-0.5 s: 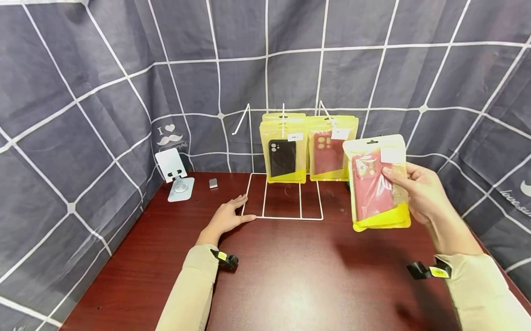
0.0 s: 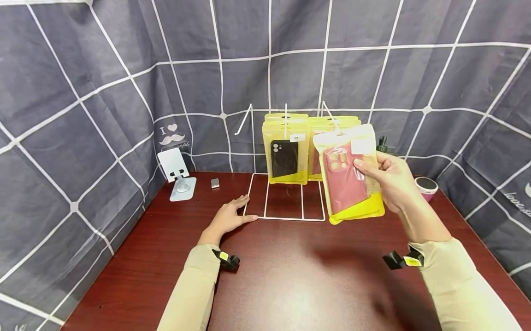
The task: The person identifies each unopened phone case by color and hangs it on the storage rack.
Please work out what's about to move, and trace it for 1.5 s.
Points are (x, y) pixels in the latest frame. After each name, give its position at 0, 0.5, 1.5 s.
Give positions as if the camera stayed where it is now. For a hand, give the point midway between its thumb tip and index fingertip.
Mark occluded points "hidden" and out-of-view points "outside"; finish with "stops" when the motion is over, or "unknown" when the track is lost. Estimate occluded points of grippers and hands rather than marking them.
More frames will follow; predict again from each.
pink phone case in yellow packaging: (349, 174) (343, 170) (335, 158)
right hand: (359, 162) (351, 156) (344, 150)

